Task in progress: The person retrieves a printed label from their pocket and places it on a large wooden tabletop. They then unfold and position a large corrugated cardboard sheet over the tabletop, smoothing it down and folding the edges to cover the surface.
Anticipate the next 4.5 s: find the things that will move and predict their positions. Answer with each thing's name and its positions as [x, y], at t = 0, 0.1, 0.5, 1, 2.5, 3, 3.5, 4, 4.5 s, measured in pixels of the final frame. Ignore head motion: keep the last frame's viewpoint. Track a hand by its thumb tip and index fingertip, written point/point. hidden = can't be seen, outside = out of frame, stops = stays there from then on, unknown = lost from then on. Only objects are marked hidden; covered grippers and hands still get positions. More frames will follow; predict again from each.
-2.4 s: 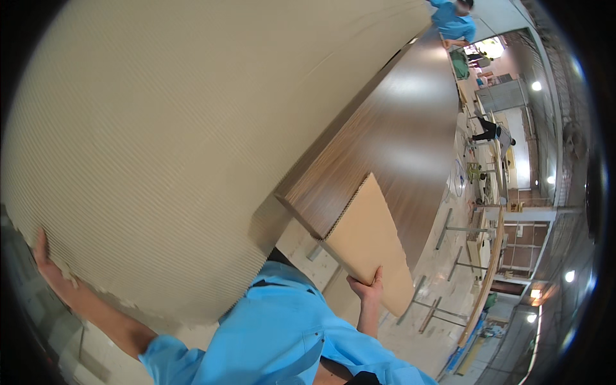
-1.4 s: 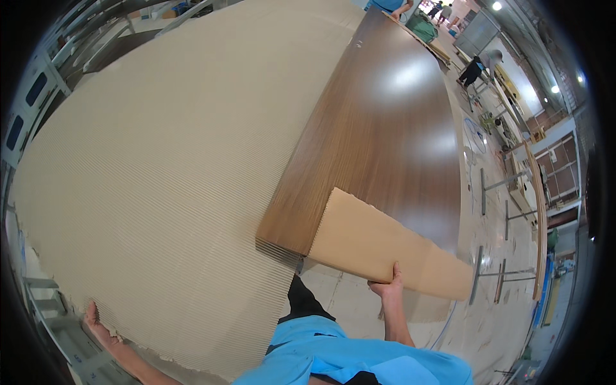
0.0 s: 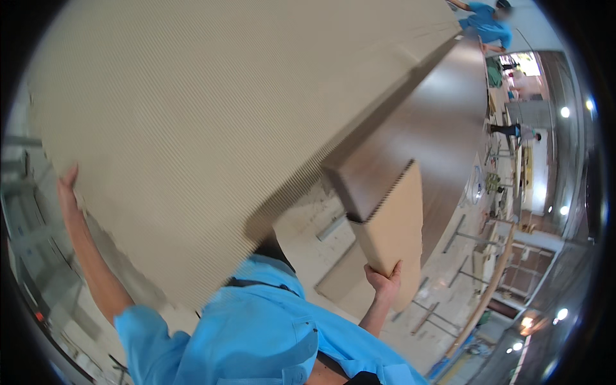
large corrugated cardboard sheet: [231, 106] [228, 113] [241, 139] [228, 119] [235, 63] [224, 71] [249, 87] [252, 87] [248, 92]
dark wooden tabletop: [433, 135] [441, 132] [446, 120] [419, 122] [433, 124] [422, 124] stops
corrugated cardboard sheet with creased end: [397, 231] [412, 232] [417, 235] [378, 221] [375, 222] [374, 226] [377, 224] [373, 219] [377, 218]
left hand: [64, 172]/[73, 164] [70, 167]/[79, 159] [74, 199]/[80, 189] [88, 212]/[88, 206] [96, 193]/[93, 194] [111, 174]/[109, 178] [129, 146]/[129, 144] [137, 150]/[136, 149] [135, 150]/[136, 144]
right hand: [401, 257]/[390, 255] [408, 263]/[398, 261] [414, 261]/[404, 259] [384, 244]/[374, 240] [379, 242]/[370, 237] [378, 244]/[371, 239] [382, 241]/[372, 236] stops

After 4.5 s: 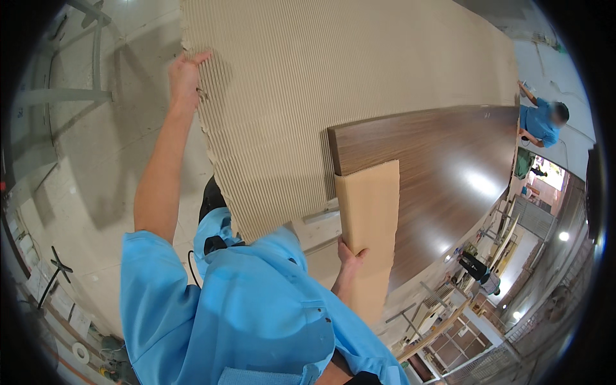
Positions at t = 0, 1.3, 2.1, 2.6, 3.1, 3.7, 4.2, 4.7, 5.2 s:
large corrugated cardboard sheet: [342, 63] [339, 56] [387, 27] [474, 12] [439, 264] [433, 211] [424, 202] [439, 207] [454, 216]
dark wooden tabletop: [448, 173] [444, 169] [442, 258] stops
corrugated cardboard sheet with creased end: [371, 226] [369, 232] [417, 318] stops
left hand: [207, 50]/[207, 46] [210, 54]/[204, 54] [215, 71]/[209, 60] [230, 125]/[223, 99] [255, 194]/[264, 195] [354, 162]/[359, 154] [384, 143]/[397, 126] [370, 191]/[384, 175] [388, 241]/[399, 229]
right hand: [368, 246]/[360, 237] [368, 247]/[361, 238] [321, 211]/[312, 205] [308, 199]/[302, 192] [278, 330]/[322, 322] [282, 271]/[283, 261] [251, 270]/[247, 261] [331, 311]/[329, 307] outside/[369, 377]

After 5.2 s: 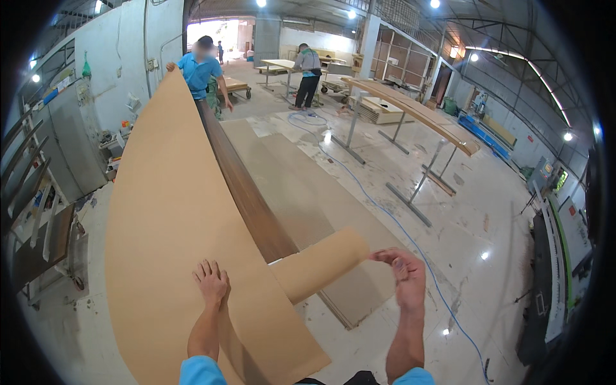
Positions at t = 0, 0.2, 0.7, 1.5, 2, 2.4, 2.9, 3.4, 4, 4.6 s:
large corrugated cardboard sheet: [173, 212] [171, 209] [175, 205] [181, 202] [182, 188] [180, 186] stops
corrugated cardboard sheet with creased end: [284, 207] [284, 207] [284, 207] [284, 184] [282, 176] [282, 173] [288, 178] [286, 175] [280, 172] [280, 169]
left hand: [224, 272]/[213, 261] [221, 271]/[211, 261] [217, 273]/[209, 263] [211, 279]/[203, 271] stops
right hand: [398, 260]/[379, 260] [425, 342]/[354, 353] [405, 329]/[373, 349] [297, 281]/[293, 260] stops

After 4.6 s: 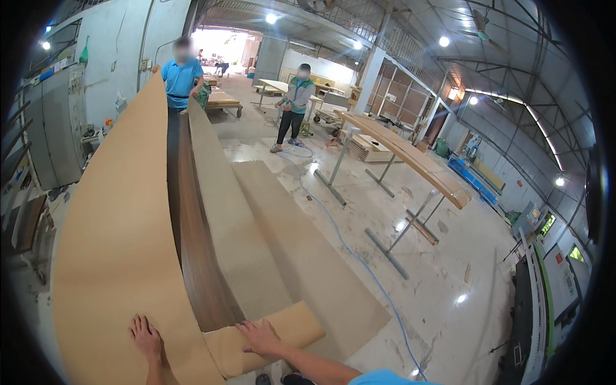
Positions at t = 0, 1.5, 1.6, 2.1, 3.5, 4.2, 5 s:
large corrugated cardboard sheet: [120, 221] [120, 242] [120, 245] [108, 263] [124, 315] stops
corrugated cardboard sheet with creased end: [234, 221] [243, 254] [242, 258] [271, 295] [256, 330] [266, 336] [284, 326]
left hand: [149, 327]/[141, 318] outside outside outside outside unknown
right hand: [244, 350]/[239, 324] [254, 363]/[247, 351] [256, 367]/[250, 357] outside outside outside outside

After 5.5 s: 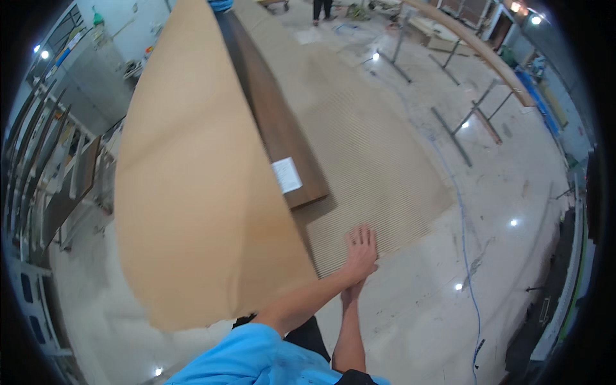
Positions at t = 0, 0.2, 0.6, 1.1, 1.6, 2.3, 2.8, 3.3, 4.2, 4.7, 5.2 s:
large corrugated cardboard sheet: [193, 159] [193, 159] [193, 159] [193, 159] [193, 159] [193, 159] [179, 134] [172, 159] [185, 76] stops
corrugated cardboard sheet with creased end: [356, 154] [345, 143] [337, 129] [320, 121] [283, 116] [272, 134] [265, 139] [265, 124] [250, 105] [240, 97] [245, 74]
left hand: [373, 257]/[368, 232] [370, 251]/[369, 231] [354, 277]/[355, 255] [356, 275]/[356, 255] [295, 130]/[275, 122] [247, 133]/[236, 142] [241, 145]/[231, 143] [245, 121]/[241, 118] [313, 118]/[301, 104] [292, 143]/[269, 134] [276, 108]/[258, 99]
right hand: [355, 264]/[355, 257] [350, 271]/[350, 266] [397, 175]/[392, 178] [355, 168]/[352, 170] [285, 192]/[284, 190] [290, 222]/[289, 225] [281, 154]/[279, 161] [288, 158]/[288, 164] [280, 163]/[282, 163] [265, 87]/[259, 96] [260, 83]/[256, 90]

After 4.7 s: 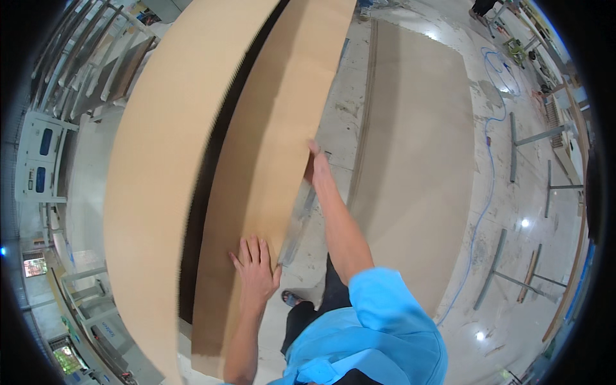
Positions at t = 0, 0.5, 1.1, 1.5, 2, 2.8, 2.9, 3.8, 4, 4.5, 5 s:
large corrugated cardboard sheet: [164, 135] [164, 135] [164, 135] [164, 135] [164, 135] [201, 79] [201, 80] [173, 134] [166, 150] [162, 261] [161, 269]
corrugated cardboard sheet with creased end: [265, 144] [302, 91] [314, 48] [318, 43] [316, 55] [302, 99] [302, 101] [289, 145] [281, 164] [251, 283] [243, 315]
left hand: [279, 267]/[260, 242] [300, 198]/[285, 167] [300, 203]/[281, 172] [295, 203]/[277, 173] [294, 194]/[277, 167] [229, 229]/[223, 216] [229, 229]/[224, 217] [244, 245]/[232, 223] [231, 273]/[216, 256] [211, 320]/[212, 313] [220, 319]/[220, 310]
right hand: [314, 143]/[305, 140] [309, 132]/[303, 131] [317, 79]/[320, 82] [310, 97]/[317, 100] [305, 113]/[309, 122] [287, 159]/[297, 155] [285, 160]/[295, 156] [272, 239]/[290, 228] [264, 278]/[276, 267] [245, 343]/[251, 330] [249, 348]/[250, 340]

